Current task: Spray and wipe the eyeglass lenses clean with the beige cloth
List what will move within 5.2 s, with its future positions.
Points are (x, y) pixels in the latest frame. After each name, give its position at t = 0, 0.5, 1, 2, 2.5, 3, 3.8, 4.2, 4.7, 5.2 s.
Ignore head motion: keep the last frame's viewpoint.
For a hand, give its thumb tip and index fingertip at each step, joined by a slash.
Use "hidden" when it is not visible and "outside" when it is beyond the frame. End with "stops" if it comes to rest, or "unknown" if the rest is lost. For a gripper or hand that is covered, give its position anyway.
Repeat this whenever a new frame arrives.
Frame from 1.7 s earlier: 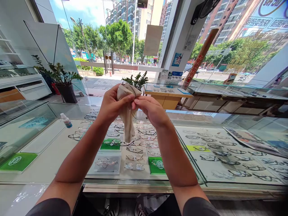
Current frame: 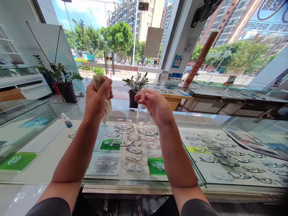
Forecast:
beige cleaning cloth: (104, 98) (110, 101) (110, 102) (119, 102) (119, 103) (119, 106) (104, 99) stops
thin wire-frame eyeglasses with tag: (141, 97) (141, 98) (141, 100) (143, 105) (143, 105) (145, 105) (135, 85) (137, 85) (138, 86) (138, 90)
left hand: (113, 78)/(109, 85) (124, 89)/(120, 93) (122, 91)/(119, 94) (140, 114)/(129, 91) (137, 117)/(126, 95) (139, 118)/(126, 95) (129, 99)/(106, 84) (132, 101)/(108, 87) (131, 100)/(109, 90) (131, 104)/(108, 96)
right hand: (144, 93)/(143, 102) (145, 96)/(145, 106) (144, 99)/(144, 109) (146, 108)/(148, 120) (147, 108)/(147, 121) (150, 97)/(147, 114) (145, 100)/(157, 77) (146, 97)/(155, 78) (150, 99)/(155, 77) (151, 102)/(155, 80)

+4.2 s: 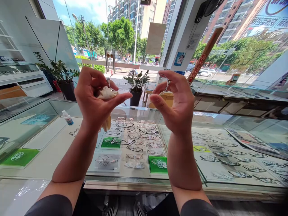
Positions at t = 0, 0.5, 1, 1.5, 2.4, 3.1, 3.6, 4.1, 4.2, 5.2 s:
beige cleaning cloth: (106, 96) (106, 96) (106, 98) (105, 100) (101, 102) (101, 109) (101, 99) (95, 92) (94, 91) (94, 89)
thin wire-frame eyeglasses with tag: (139, 82) (140, 83) (140, 87) (138, 87) (146, 90) (147, 93) (146, 89) (141, 82) (141, 81) (139, 80)
left hand: (134, 99)/(109, 84) (133, 97)/(110, 88) (132, 102)/(109, 94) (130, 106)/(109, 95) (126, 107)/(113, 102) (120, 113)/(114, 110) (118, 98)/(112, 98) (111, 84)/(107, 90) (109, 82)/(107, 88) (110, 83)/(106, 83)
right hand: (148, 95)/(158, 75) (152, 97)/(158, 74) (153, 100)/(157, 77) (155, 98)/(156, 78) (167, 98)/(163, 75) (170, 99)/(161, 78) (163, 96)/(166, 75) (157, 98)/(163, 77) (157, 97)/(161, 77) (153, 98)/(158, 77)

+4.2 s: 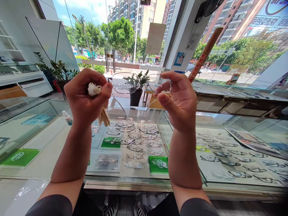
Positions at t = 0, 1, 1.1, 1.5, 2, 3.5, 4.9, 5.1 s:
beige cleaning cloth: (94, 91) (94, 90) (97, 91) (99, 92) (101, 94) (96, 94) stops
thin wire-frame eyeglasses with tag: (141, 82) (139, 81) (140, 81) (141, 81) (142, 84) (133, 87) (133, 85) (133, 85)
left hand: (109, 82)/(108, 88) (110, 83)/(106, 83) (110, 84)/(107, 84) (112, 84)/(108, 85) (116, 91)/(110, 88) (115, 104)/(102, 86) (115, 98)/(100, 86) (117, 100)/(100, 85)
right hand: (157, 97)/(161, 77) (153, 98)/(158, 77) (152, 100)/(160, 76) (153, 101)/(162, 75) (152, 102)/(163, 77) (145, 103)/(152, 81) (145, 101)/(154, 79) (146, 100)/(154, 81)

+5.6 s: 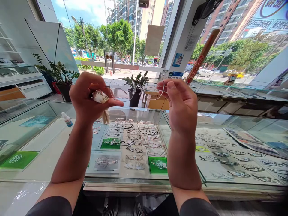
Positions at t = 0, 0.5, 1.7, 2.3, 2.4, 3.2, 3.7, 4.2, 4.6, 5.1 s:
beige cleaning cloth: (100, 98) (101, 98) (106, 96) (106, 96) (105, 95) (103, 97) (112, 105) stops
thin wire-frame eyeglasses with tag: (136, 88) (138, 87) (142, 86) (140, 86) (138, 86) (132, 92) (135, 106) (133, 105) stops
left hand: (125, 108)/(104, 90) (126, 108)/(106, 89) (126, 107)/(111, 84) (124, 102)/(108, 82) (123, 99)/(108, 81) (116, 104)/(106, 83) (127, 120)/(119, 96) (127, 117)/(118, 93) (127, 116)/(119, 91) (128, 115)/(120, 91)
right hand: (168, 83)/(160, 85) (170, 83)/(163, 86) (176, 81)/(167, 80) (173, 81)/(163, 80) (171, 82)/(162, 80) (154, 95)/(152, 90) (138, 103)/(138, 107) (137, 103)/(134, 106) (136, 102)/(134, 104) (135, 102)/(133, 104)

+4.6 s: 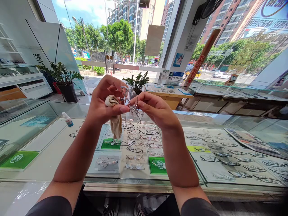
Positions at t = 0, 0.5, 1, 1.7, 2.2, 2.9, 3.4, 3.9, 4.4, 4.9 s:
beige cleaning cloth: (113, 104) (114, 104) (113, 101) (115, 102) (113, 109) (98, 101) (102, 100) (107, 99) (108, 99) (109, 101)
thin wire-frame eyeglasses with tag: (133, 104) (132, 103) (132, 102) (146, 91) (142, 101) (136, 89) (141, 89) (145, 91) (140, 89) (140, 90)
left hand: (128, 116)/(120, 91) (129, 115)/(120, 91) (128, 108)/(121, 89) (134, 96)/(130, 94) (142, 116)/(131, 75) (126, 94)/(104, 75) (130, 95)/(112, 80) (133, 98)/(117, 84) (132, 96)/(114, 85) (137, 98)/(114, 85)
right hand: (136, 102)/(134, 104) (135, 102)/(134, 104) (137, 100)/(135, 102) (150, 88)/(149, 92) (148, 98)/(148, 105) (148, 104)/(157, 77) (148, 102)/(157, 76) (149, 100)/(158, 78) (150, 101)/(155, 81) (149, 101)/(154, 82)

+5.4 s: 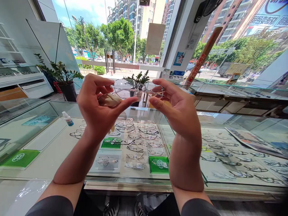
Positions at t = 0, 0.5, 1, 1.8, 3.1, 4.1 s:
beige cleaning cloth: (110, 101) (110, 102) (106, 96) (107, 95) (123, 118) (109, 129)
thin wire-frame eyeglasses with tag: (139, 89) (138, 90) (140, 88) (140, 87) (143, 90) (129, 124)
left hand: (140, 99)/(114, 86) (140, 101)/(114, 84) (128, 95)/(116, 83) (130, 95)/(118, 81) (145, 97)/(140, 101) (126, 120)/(125, 122)
right hand: (148, 100)/(151, 82) (147, 100)/(149, 82) (142, 98)/(154, 81) (146, 98)/(154, 81) (145, 93)/(142, 96) (155, 87)/(161, 96)

